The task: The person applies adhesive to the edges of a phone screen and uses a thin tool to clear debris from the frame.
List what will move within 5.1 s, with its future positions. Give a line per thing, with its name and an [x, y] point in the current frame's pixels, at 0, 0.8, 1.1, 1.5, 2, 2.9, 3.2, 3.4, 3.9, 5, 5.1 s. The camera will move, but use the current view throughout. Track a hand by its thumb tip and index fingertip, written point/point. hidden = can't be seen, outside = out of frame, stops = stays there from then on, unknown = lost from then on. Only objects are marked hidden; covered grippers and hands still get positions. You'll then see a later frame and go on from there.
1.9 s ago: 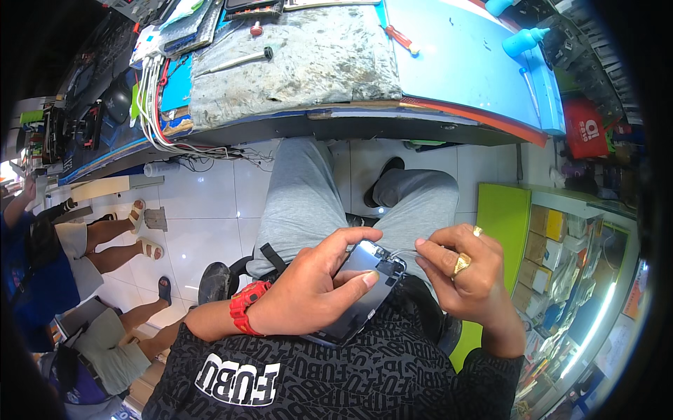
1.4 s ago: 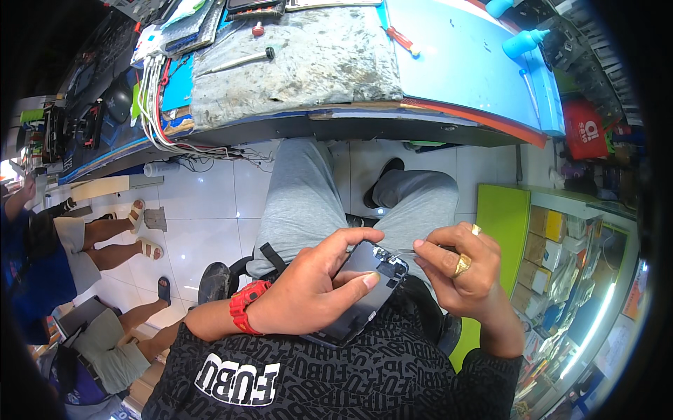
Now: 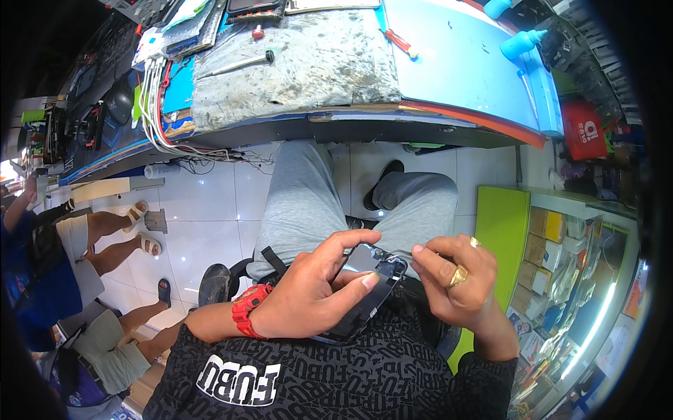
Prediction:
phone screen assembly: [360, 298] [362, 299] [362, 299] [367, 303] [368, 303] [374, 303] [377, 306] [378, 305] [380, 306] [369, 285] [370, 285]
curved metal tweezers: [410, 256] [412, 258] [412, 259] [416, 264] [419, 262] [431, 257] [431, 252] [432, 251] [433, 253] [425, 267] [422, 272]
left hand: [361, 282]/[367, 239] [363, 283]/[368, 241] [363, 284]/[369, 241] [374, 287]/[378, 240] [372, 290]/[379, 245] [378, 294]/[386, 251] [379, 296]/[388, 253] [381, 296]/[390, 253] [381, 297]/[389, 256] [386, 258]/[382, 219] [387, 257]/[383, 218]
right hand: [420, 263]/[415, 250] [423, 264]/[416, 254] [423, 265]/[417, 256] [417, 270]/[417, 257] [421, 269]/[420, 257] [439, 270]/[424, 257] [441, 265]/[429, 255] [438, 262]/[425, 256] [444, 260]/[427, 256] [426, 279]/[427, 262] [423, 281]/[424, 264]

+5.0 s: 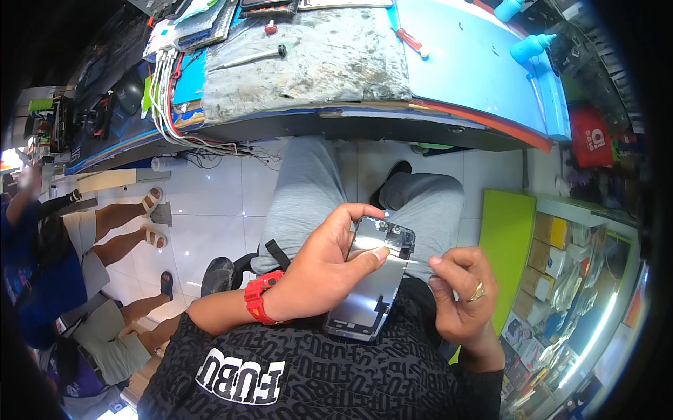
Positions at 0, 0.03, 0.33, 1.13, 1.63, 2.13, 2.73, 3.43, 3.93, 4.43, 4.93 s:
phone screen assembly: [370, 280] [371, 280] [355, 295] [351, 308] [351, 311] [351, 312] [351, 314] [351, 314] [351, 314] [351, 314] [352, 297]
curved metal tweezers: [427, 264] [424, 269] [439, 262] [415, 272] [413, 274] [412, 275] [412, 274] [413, 276] [413, 277] [412, 278] [425, 268]
left hand: [387, 254]/[385, 214] [389, 253]/[386, 213] [383, 279]/[398, 242] [377, 294]/[396, 265] [379, 297]/[399, 267] [379, 298]/[399, 267] [380, 300]/[401, 269] [381, 300]/[403, 269] [381, 302]/[402, 270] [380, 303]/[401, 271] [377, 283]/[391, 252]
right hand: [428, 276]/[429, 258] [424, 278]/[426, 261] [439, 269]/[441, 253] [437, 280]/[422, 269] [436, 280]/[421, 270] [436, 283]/[417, 271] [437, 281]/[418, 272] [435, 278]/[417, 273] [437, 281]/[418, 273] [438, 284]/[418, 274] [442, 276]/[430, 262]

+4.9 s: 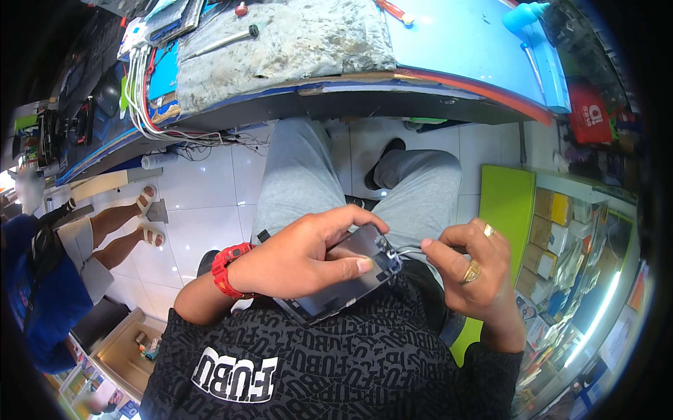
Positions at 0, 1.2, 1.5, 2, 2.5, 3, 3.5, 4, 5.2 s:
phone screen assembly: [343, 283] [362, 219] [366, 227] [367, 236] [368, 237] [370, 237] [370, 240] [345, 233] [353, 263]
curved metal tweezers: [420, 249] [478, 197] [494, 181] [483, 198] [484, 197] [488, 200] [488, 201] hidden [488, 176]
blue needle-tip squeeze bottle: [523, 16] [524, 23] [469, 137] [463, 154] [463, 152] [466, 155] [467, 158] outside outside
left hand: [368, 268]/[382, 233] [377, 185]/[377, 153] [386, 196]/[388, 163] [386, 206]/[390, 172] unknown
right hand: [438, 257]/[424, 243] [515, 40]/[526, 21] [497, 160]/[476, 113] [498, 168]/[469, 130] [502, 170]/[472, 130] [502, 173]/[475, 132] [501, 175]/[474, 133] [487, 3]/outside [490, 178]/[489, 153]

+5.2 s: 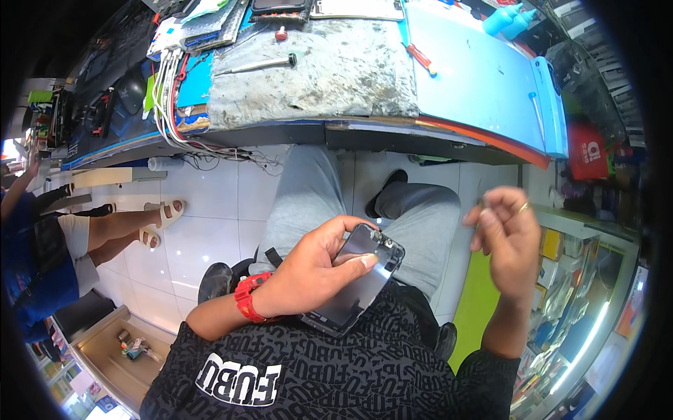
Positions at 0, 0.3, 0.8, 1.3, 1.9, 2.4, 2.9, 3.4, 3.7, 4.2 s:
phone screen assembly: [355, 283] [365, 296] [368, 304] [371, 303] [371, 303] [371, 303] [359, 298] [351, 294] [357, 298] [367, 306]
curved metal tweezers: [483, 210] [433, 257] [408, 273] [410, 274] [411, 275] [411, 275] [497, 102] [499, 109] stops
red screwdriver with yellow cap: [420, 59] [420, 59] [420, 59] [420, 59] [420, 59] [420, 59] [420, 59] [428, 49] [450, 212] [419, 257]
left hand: [370, 263]/[378, 235] [381, 278]/[385, 248] [378, 287]/[381, 257] [375, 292]/[380, 262] [376, 291]/[383, 262] [375, 291]/[381, 262] [370, 281]/[374, 249] [364, 279]/[370, 247] [369, 283]/[376, 252] [380, 288]/[382, 262]
right hand: [484, 211]/[485, 190] [430, 266]/[431, 252] [420, 286]/[413, 274] [428, 285]/[414, 274] [429, 286]/[414, 274] [432, 284]/[420, 269] [501, 109]/[500, 100] [428, 57]/[426, 46] [438, 220]/[434, 196] [407, 268]/[412, 249]

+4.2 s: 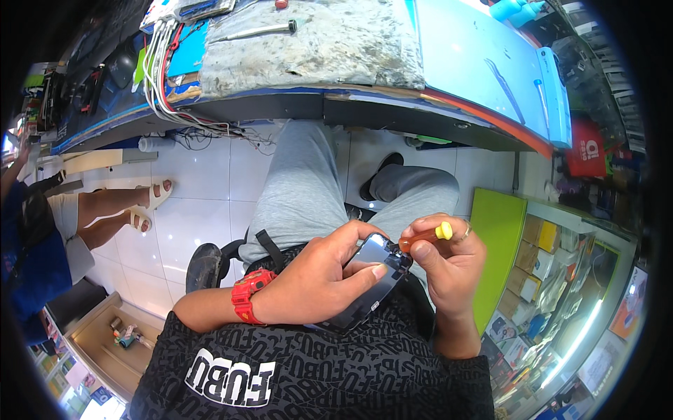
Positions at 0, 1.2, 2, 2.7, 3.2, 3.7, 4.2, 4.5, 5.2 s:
phone screen assembly: [366, 289] [365, 292] [372, 297] [370, 289] [370, 234] [368, 233] [370, 231] [373, 232] [359, 261]
red screwdriver with yellow cap: [424, 237] [418, 240] [417, 234] [441, 224] [413, 247] [417, 244] [419, 254] [429, 260] [423, 243]
left hand: [380, 270]/[382, 242] [378, 276]/[383, 246] [383, 282]/[390, 252] [382, 272]/[390, 241] [379, 246]/[378, 207] [378, 248]/[376, 208] [376, 244]/[374, 207] [377, 246]/[375, 208] [379, 243]/[380, 212]
right hand: [411, 248]/[417, 228] [401, 247]/[408, 230] [415, 233]/[408, 226] [442, 221]/[434, 216] [395, 238]/[402, 218] [389, 234]/[401, 232] [389, 243]/[402, 242] [392, 250]/[405, 245] [393, 248]/[403, 236]

